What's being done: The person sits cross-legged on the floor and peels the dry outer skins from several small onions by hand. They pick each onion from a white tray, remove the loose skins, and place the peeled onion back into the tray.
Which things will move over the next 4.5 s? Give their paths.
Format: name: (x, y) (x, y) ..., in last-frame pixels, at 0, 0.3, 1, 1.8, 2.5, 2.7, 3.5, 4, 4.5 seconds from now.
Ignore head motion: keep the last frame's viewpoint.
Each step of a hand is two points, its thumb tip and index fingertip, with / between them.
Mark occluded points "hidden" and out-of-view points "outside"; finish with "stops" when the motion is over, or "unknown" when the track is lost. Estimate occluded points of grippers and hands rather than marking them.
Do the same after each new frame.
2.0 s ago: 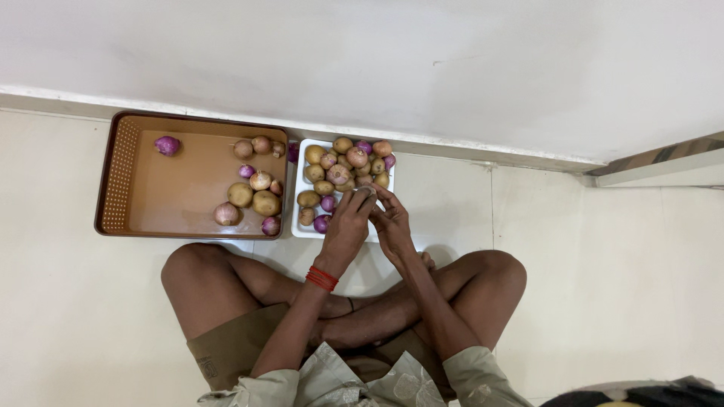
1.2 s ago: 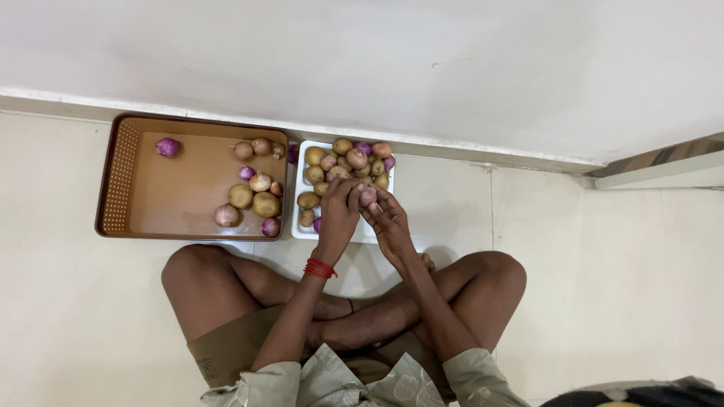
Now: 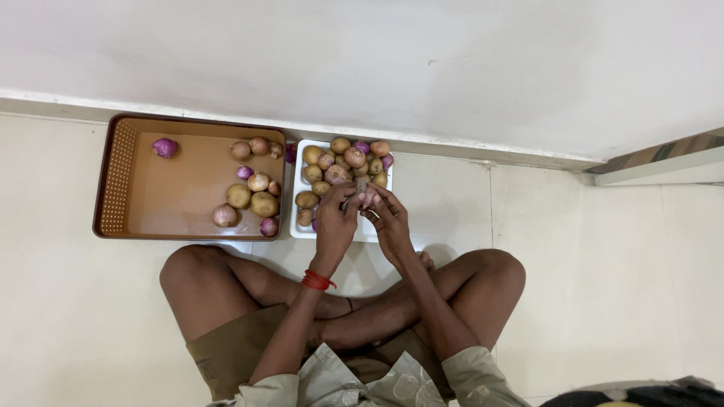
small grey cloth: (355, 194) (361, 196) (368, 203) (368, 207) (358, 199) (365, 206) (363, 202) stops
left hand: (360, 195)/(356, 192) (359, 203)/(361, 194) (366, 214)/(376, 198) (363, 214)/(375, 192) (355, 198)/(360, 183) (361, 211)/(371, 191) (359, 211)/(365, 184) (361, 215)/(369, 196) (363, 209)/(369, 193)
right hand: (377, 196)/(368, 185) (384, 194)/(371, 186) (380, 200)/(370, 190) (375, 204)/(374, 184) (367, 207)/(368, 188) stops

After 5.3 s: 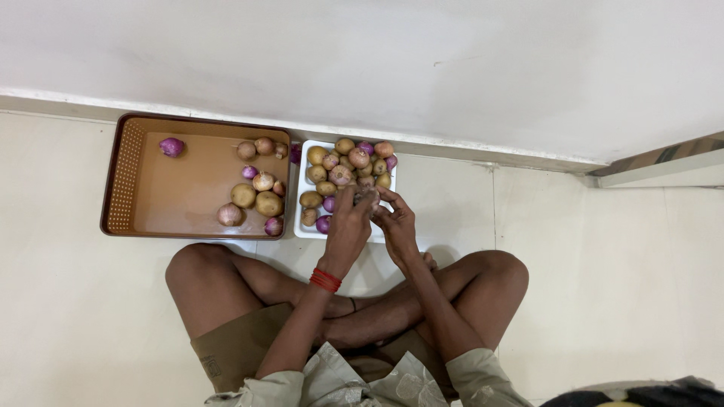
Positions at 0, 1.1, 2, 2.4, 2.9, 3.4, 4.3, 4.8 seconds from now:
small grey cloth: (364, 198) (367, 199) (369, 194) (378, 205) stops
left hand: (368, 207)/(373, 193) (368, 210)/(378, 194) (369, 200)/(379, 186) (373, 217)/(388, 203) (379, 213)/(389, 198) (371, 209)/(382, 195) (370, 217)/(382, 199) (366, 221)/(384, 202)
right hand: (374, 207)/(376, 189) (376, 207)/(378, 187) (387, 198)/(377, 188) (392, 197)/(380, 192) (392, 198)/(380, 189) (382, 204)/(381, 184) (378, 210)/(380, 186) (385, 204)/(381, 186)

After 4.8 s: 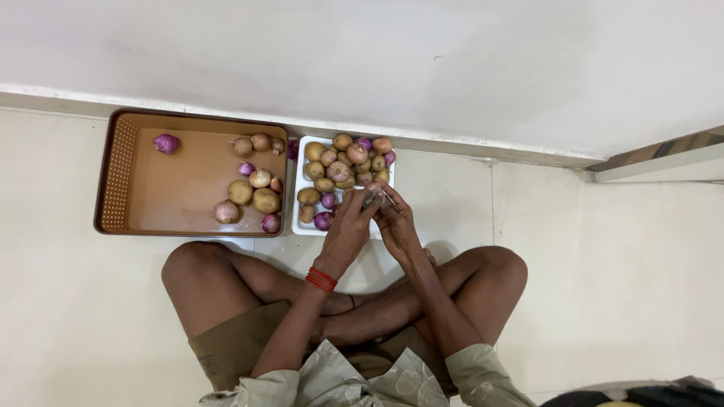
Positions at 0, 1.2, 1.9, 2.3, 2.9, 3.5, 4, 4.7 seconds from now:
left hand: (363, 217)/(381, 197) (370, 211)/(383, 193) (371, 216)/(383, 194) (370, 214)/(384, 193) (367, 214)/(380, 191) (366, 204)/(375, 185) (363, 201)/(372, 183) (359, 198)/(366, 179)

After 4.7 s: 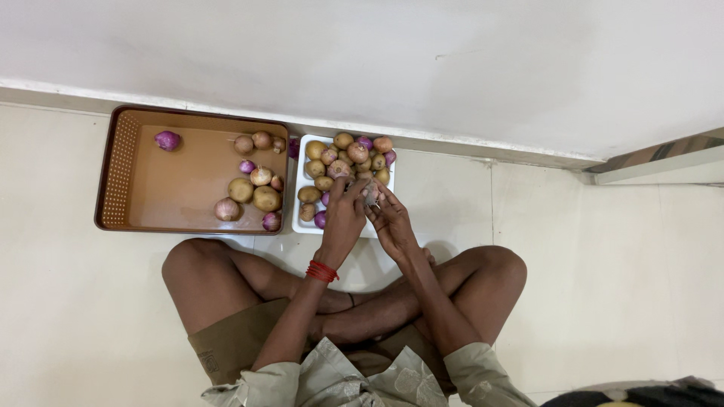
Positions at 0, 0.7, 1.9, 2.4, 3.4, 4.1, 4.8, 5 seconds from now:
left hand: (359, 198)/(367, 179) (364, 215)/(378, 193) (359, 195)/(365, 182) (363, 200)/(370, 184) (365, 197)/(371, 182) (372, 209)/(385, 188) (370, 201)/(377, 178) (369, 199)/(369, 177)

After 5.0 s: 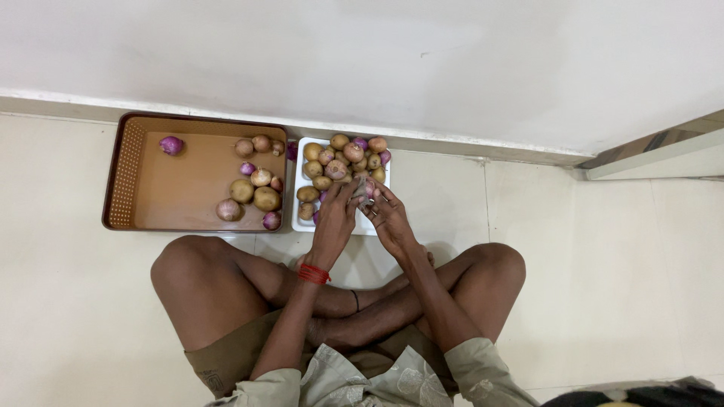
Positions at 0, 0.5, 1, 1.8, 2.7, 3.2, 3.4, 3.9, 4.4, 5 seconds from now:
small pinkish onion: (369, 191) (356, 195) (352, 199) (355, 203) (365, 201) (366, 200) (358, 205) (360, 204) (363, 203) (367, 203)
small grey cloth: (361, 189) (348, 195) (347, 198) (346, 199) (354, 201) stops
left hand: (358, 200)/(357, 178) (341, 203)/(347, 181) (340, 200)/(346, 186) (347, 207)/(352, 192) (353, 212)/(362, 196) (353, 214)/(365, 198) (348, 204)/(355, 189) (349, 208)/(358, 189) (351, 209)/(359, 191) (354, 215)/(365, 195)
right hand: (377, 191)/(367, 179) (363, 193)/(354, 182) (357, 201)/(352, 186) (360, 206)/(356, 191) (376, 198)/(365, 191) (372, 202)/(365, 190) (361, 209)/(360, 192) (362, 211)/(363, 192) (369, 208)/(366, 191) (371, 205)/(369, 190)

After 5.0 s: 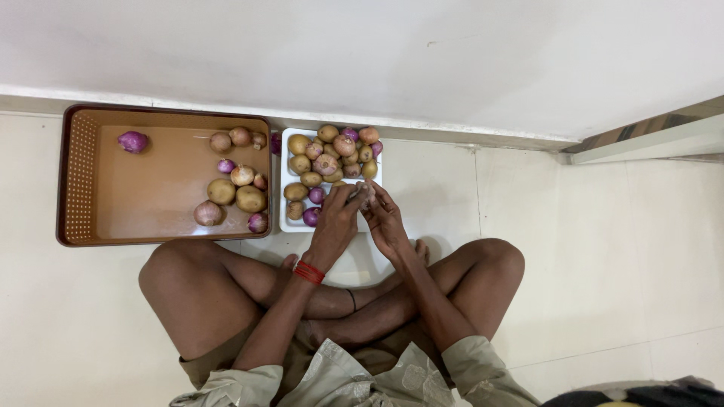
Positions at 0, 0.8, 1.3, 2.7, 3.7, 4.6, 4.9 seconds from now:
left hand: (354, 208)/(366, 187) (347, 198)/(355, 180) (347, 198)/(354, 182) (348, 201)/(357, 183) (346, 196)/(352, 182) (345, 202)/(354, 185) (349, 210)/(364, 189)
right hand: (370, 195)/(366, 178) (357, 202)/(357, 183) (366, 196)/(361, 181) (359, 204)/(361, 183) (363, 199)/(357, 184) (354, 208)/(365, 176) (367, 197)/(365, 180)

